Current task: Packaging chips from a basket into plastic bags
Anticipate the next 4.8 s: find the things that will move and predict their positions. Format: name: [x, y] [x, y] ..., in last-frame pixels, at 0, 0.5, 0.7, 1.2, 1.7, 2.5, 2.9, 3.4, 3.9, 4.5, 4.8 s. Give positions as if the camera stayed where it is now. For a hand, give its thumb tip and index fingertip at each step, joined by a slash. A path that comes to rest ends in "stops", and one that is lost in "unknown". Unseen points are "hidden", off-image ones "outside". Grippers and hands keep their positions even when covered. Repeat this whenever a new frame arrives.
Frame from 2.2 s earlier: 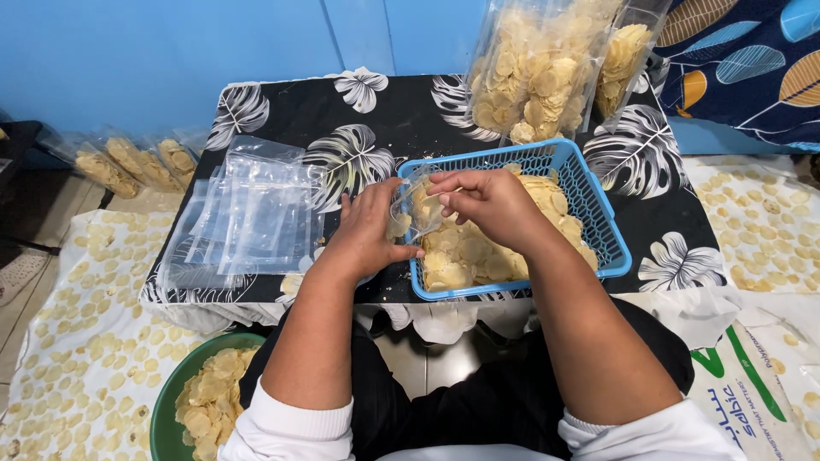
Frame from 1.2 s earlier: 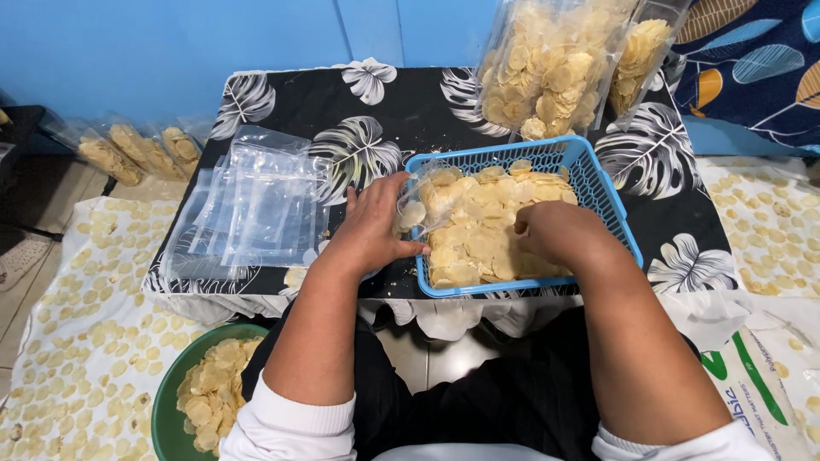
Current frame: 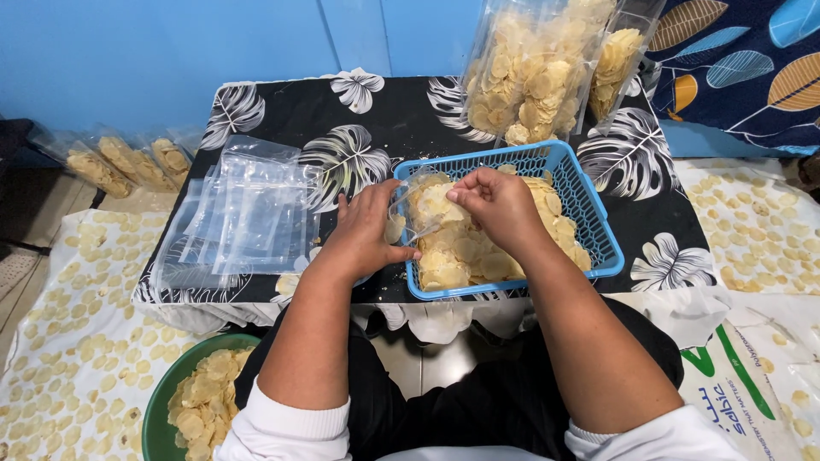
right hand: [455, 199]/[456, 195] [456, 191]/[451, 172] [469, 191]/[461, 175] [471, 239]/[465, 234] [464, 177]/[462, 169] [484, 227]/[484, 215] [480, 169]/[480, 169] [474, 260]/[480, 239] [501, 198]/[493, 199] [493, 223]/[486, 217] [495, 228]/[494, 223]

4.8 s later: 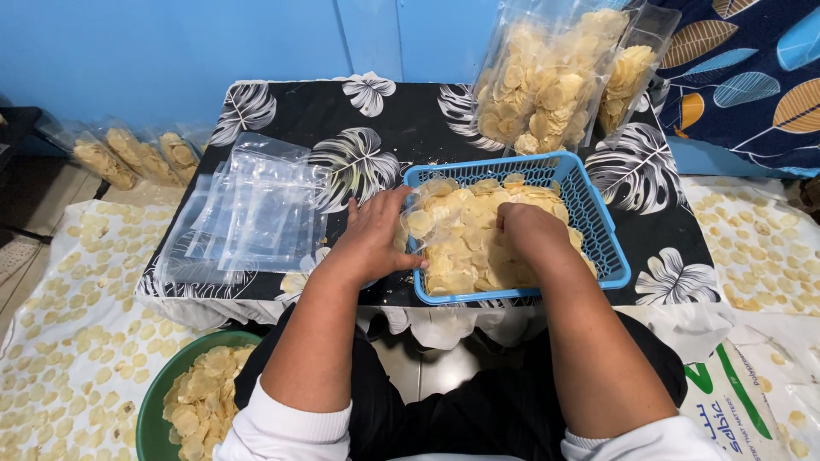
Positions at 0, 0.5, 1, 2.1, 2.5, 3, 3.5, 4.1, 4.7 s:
clear plastic zip bag with chips: [422, 214] [422, 213] [424, 214] [350, 174] [348, 187] [383, 192] [402, 198] [399, 173] [394, 175]
round pale yellow chip: hidden [481, 187] [456, 205] hidden hidden hidden hidden hidden hidden
left hand: [425, 268]/[409, 190] [425, 269]/[409, 189] [425, 269]/[409, 190] [368, 183]/[319, 143] [337, 185]/[315, 133] [325, 191]/[371, 142] [432, 266]/[419, 163] [423, 202]/[372, 150] [418, 229]/[362, 124]
right hand: [502, 236]/[501, 231] [497, 185]/[497, 176] [471, 204]/[462, 194] [502, 185]/[492, 176] [479, 225]/[474, 222] [441, 210]/[437, 210] [445, 216]/[439, 220] [409, 216]/[418, 156] [395, 229]/[397, 148]

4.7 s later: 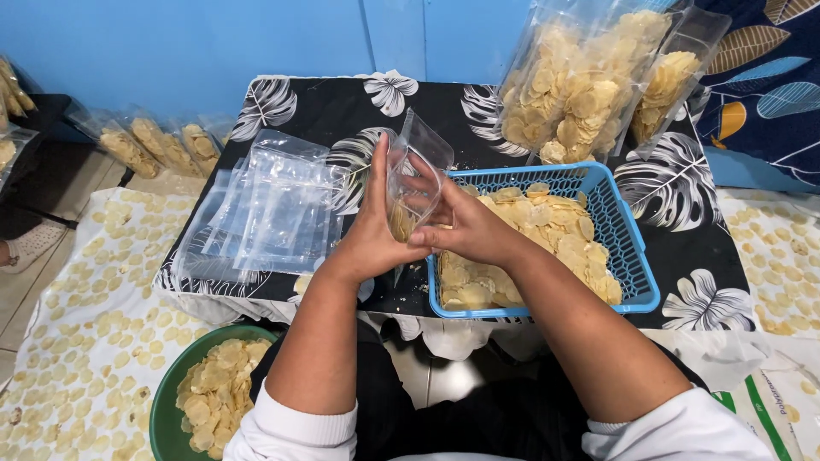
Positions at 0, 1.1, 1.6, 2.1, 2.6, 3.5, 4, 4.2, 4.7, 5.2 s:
clear plastic zip bag with chips: [413, 186] [426, 214] [423, 219] [422, 212] [423, 211] [427, 213] stops
round pale yellow chip: hidden [502, 171] [418, 220] hidden hidden hidden hidden hidden hidden hidden
round pale yellow chip: hidden hidden hidden hidden hidden [484, 180] [420, 236] [419, 235] hidden hidden
left hand: [435, 243]/[381, 133] [440, 256]/[415, 177] [444, 263]/[414, 186] [439, 259]/[410, 179] [441, 259]/[412, 182] stops
right hand: [411, 241]/[417, 156] [516, 172]/[520, 167] [520, 226]/[514, 224] [510, 205]/[513, 203] [504, 205]/[500, 200] [504, 177]/[508, 168] [506, 236]/[494, 223] [500, 244]/[485, 223] [511, 175]/[522, 150] [501, 227]/[484, 201]

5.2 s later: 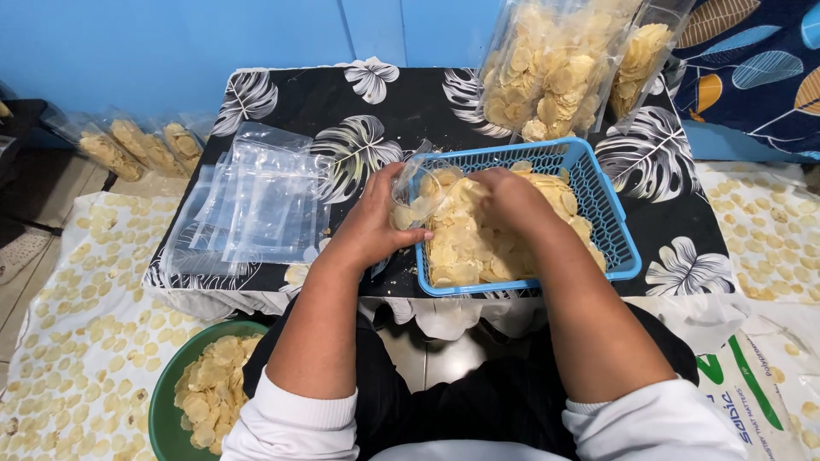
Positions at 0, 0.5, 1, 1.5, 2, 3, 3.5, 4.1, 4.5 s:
clear plastic zip bag with chips: [414, 195] [413, 195] [415, 194] [412, 196] [413, 196] [414, 197] [414, 197] [415, 196] [363, 171]
left hand: [428, 236]/[400, 164] [428, 238]/[400, 166] [428, 238]/[402, 166] [426, 239]/[400, 169] [427, 240]/[401, 169] [428, 242]/[402, 170] [427, 242]/[403, 170] [426, 242]/[402, 169] [367, 165]/[340, 140]
right hand: [487, 206]/[470, 181] [503, 197]/[493, 195] [477, 159]/[467, 134] [490, 218]/[485, 212] [496, 212]/[488, 209] [497, 216]/[489, 208] [508, 197]/[505, 211] [476, 165]/[467, 151] [497, 240]/[480, 220]

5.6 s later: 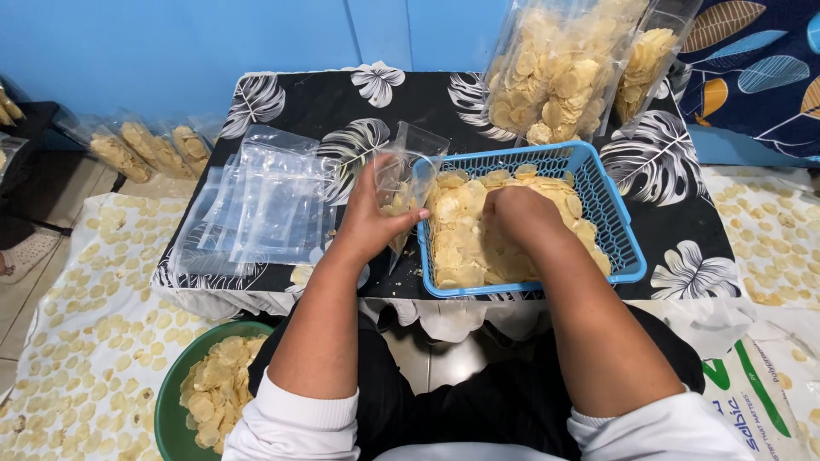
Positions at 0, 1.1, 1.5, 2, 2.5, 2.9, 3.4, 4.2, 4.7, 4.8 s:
clear plastic zip bag with chips: [405, 186] [419, 197] [418, 196] [418, 198] [419, 199] [415, 196] [403, 189] [408, 198] [391, 179] [400, 182]
left hand: [427, 216]/[389, 156] [431, 241]/[409, 172] [433, 238]/[405, 170] [434, 241]/[409, 171] [433, 244]/[407, 173] [429, 239]/[400, 171] [428, 221]/[389, 166] [426, 244]/[397, 171] [422, 214]/[376, 158] [423, 223]/[382, 160]
right hand: [496, 222]/[490, 220] [489, 174]/[479, 164] [479, 226]/[487, 228] [505, 152]/[505, 147] [516, 188]/[508, 181] [494, 229]/[502, 221] [515, 189]/[513, 185] [478, 159]/[473, 151] [466, 239]/[467, 228] [463, 240]/[463, 234]

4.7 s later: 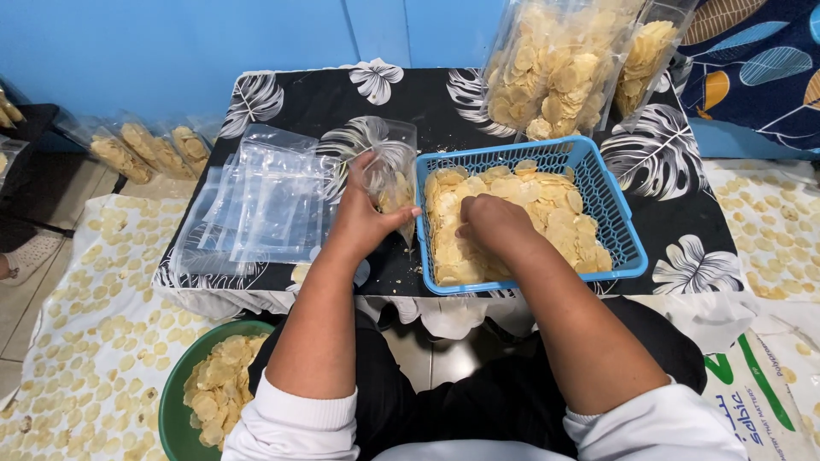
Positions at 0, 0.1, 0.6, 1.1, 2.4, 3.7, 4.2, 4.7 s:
clear plastic zip bag with chips: [388, 177] [397, 180] [409, 188] [408, 187] [417, 194] stops
left hand: [419, 211]/[373, 155] [420, 220]/[379, 158] [421, 233]/[391, 165] [422, 234]/[391, 164] [421, 244]/[403, 167] stops
right hand: [464, 235]/[465, 224] [462, 237]/[462, 230] [494, 146]/[495, 143] [488, 174]/[483, 164] [494, 184]/[490, 183] [502, 164]/[500, 154] [535, 224]/[558, 213] [545, 248]/[571, 234]

